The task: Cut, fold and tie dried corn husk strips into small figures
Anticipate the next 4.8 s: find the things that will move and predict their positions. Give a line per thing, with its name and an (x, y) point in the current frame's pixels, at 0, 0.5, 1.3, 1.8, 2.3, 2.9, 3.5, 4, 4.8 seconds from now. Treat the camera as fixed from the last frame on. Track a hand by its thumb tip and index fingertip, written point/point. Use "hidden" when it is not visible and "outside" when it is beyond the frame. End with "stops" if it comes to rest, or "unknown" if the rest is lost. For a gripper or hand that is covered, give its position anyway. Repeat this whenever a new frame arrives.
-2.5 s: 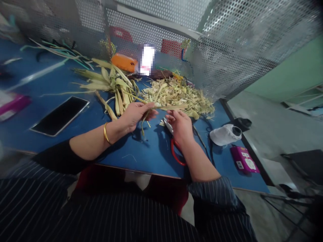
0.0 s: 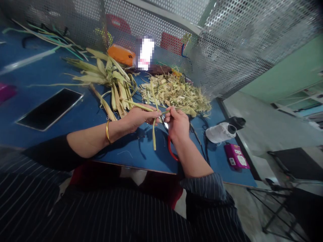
corn husk strip figure: (158, 115) (157, 113) (158, 118) (154, 113) (159, 123) (153, 106) (163, 110) (159, 114) (165, 121)
left hand: (163, 115)/(161, 117) (161, 114)/(155, 120) (162, 115)/(156, 123) (160, 110)/(157, 115) (162, 128)/(157, 135) (157, 103)/(157, 106) (150, 92)/(146, 88) (157, 114)/(152, 119) (161, 124)/(160, 129)
right hand: (170, 104)/(168, 110) (174, 104)/(172, 105) (167, 105)/(163, 112) (158, 117)/(160, 122) (160, 113)/(159, 117) (199, 99)/(190, 100) (172, 105)/(170, 109) (175, 103)/(168, 108) (192, 99)/(183, 118)

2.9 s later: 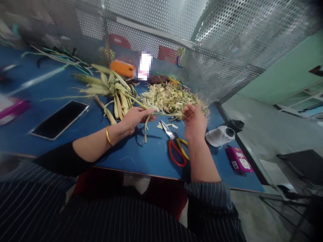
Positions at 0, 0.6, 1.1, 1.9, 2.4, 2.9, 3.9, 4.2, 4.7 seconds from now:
corn husk strip figure: (152, 113) (162, 116) (158, 120) (164, 127) (163, 123) (158, 120) stops
left hand: (156, 110)/(156, 113) (149, 101)/(145, 97) (156, 121)/(152, 125) (160, 129)/(160, 134) (161, 120)/(159, 127) (157, 117)/(158, 117) (163, 118)/(159, 120) (160, 114)/(157, 120) (160, 119)/(156, 122)
right hand: (195, 105)/(187, 106) (170, 111)/(168, 115) (173, 109)/(167, 114) (188, 105)/(181, 123) (187, 106)/(178, 121) (163, 113)/(161, 121) (162, 117)/(164, 124) (164, 116)/(164, 123) (163, 116)/(163, 119)

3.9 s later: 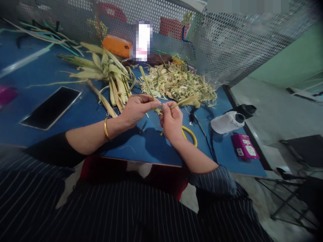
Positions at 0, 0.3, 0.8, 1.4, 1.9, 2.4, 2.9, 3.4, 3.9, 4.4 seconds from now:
corn husk strip figure: (158, 106) (158, 102) (159, 105) (159, 115) (155, 103) (155, 102) (162, 114) (149, 105) (154, 104) (151, 105)
left hand: (164, 103)/(160, 106) (161, 99)/(157, 106) (161, 105)/(157, 109) (163, 116)/(159, 120) (157, 102)/(156, 107) (158, 99)/(155, 107) (160, 116)/(153, 127) (156, 102)/(153, 106) (159, 104)/(158, 107) (159, 102)/(156, 105)
right hand: (163, 102)/(165, 110) (165, 102)/(165, 110) (165, 101)/(164, 105) (171, 96)/(163, 106) (158, 108)/(161, 116) (160, 107)/(162, 114) (163, 103)/(162, 107) (155, 113)/(154, 112) (159, 110)/(158, 111) (153, 113)/(150, 110)

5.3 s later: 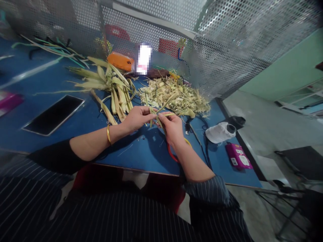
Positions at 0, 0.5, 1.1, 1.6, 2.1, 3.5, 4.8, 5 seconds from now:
corn husk strip figure: (155, 114) (149, 113) (159, 118) (151, 114) (151, 113) (155, 116) (161, 132) (161, 132)
left hand: (159, 116)/(159, 114) (152, 111)/(149, 109) (161, 122)/(159, 123) (156, 112)/(151, 113) (153, 110)/(151, 108) (155, 118)/(156, 116) (157, 135)/(158, 139) (156, 137)/(158, 141)
right hand: (159, 113)/(161, 116) (153, 123)/(147, 121) (162, 112)/(166, 122) (155, 119)/(157, 118) (162, 111)/(158, 114) (157, 119)/(163, 126) (166, 112)/(167, 119) (167, 111)/(167, 115)

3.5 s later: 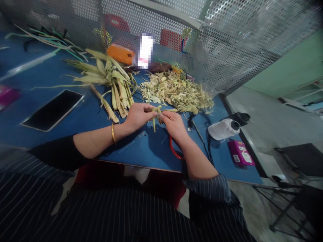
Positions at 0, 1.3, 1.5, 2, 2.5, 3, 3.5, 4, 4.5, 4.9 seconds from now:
corn husk strip figure: (157, 112) (164, 128) (163, 128) (164, 132) (157, 112) (162, 116) (153, 108) (152, 109) (152, 105) (157, 109)
left hand: (157, 114)/(158, 112) (159, 131)/(160, 135) (158, 133)/(161, 137) (165, 137)/(152, 137) (162, 115)/(154, 120) (165, 119)/(157, 125) (158, 101)/(155, 107) (159, 103)/(158, 108) (156, 108)/(155, 109) (160, 110)/(155, 116)
right hand: (159, 115)/(165, 123) (169, 108)/(169, 115) (170, 107)/(170, 111) (165, 109)/(166, 112) (173, 101)/(166, 107) (173, 104)/(171, 108) (150, 112)/(150, 120) (152, 115)/(152, 124) (162, 111)/(164, 107) (158, 114)/(158, 121)

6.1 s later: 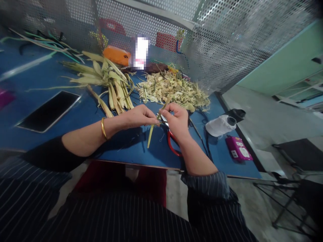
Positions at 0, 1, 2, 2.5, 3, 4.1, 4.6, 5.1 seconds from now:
corn husk strip figure: (157, 118) (157, 121) (152, 110) (157, 118) (153, 106) (147, 101) (149, 107) (151, 110)
left hand: (160, 123)/(150, 128) (164, 118)/(150, 127) (159, 109)/(155, 114) (159, 120)/(146, 123) (159, 106)/(157, 112) (151, 105)/(153, 102) (158, 108)/(153, 111) (161, 110)/(152, 113)
right hand: (161, 109)/(166, 116) (161, 104)/(161, 112) (154, 115)/(158, 123) (159, 109)/(162, 113) (175, 106)/(174, 107) (159, 110)/(162, 107) (155, 114)/(153, 114) (150, 121)/(151, 128)

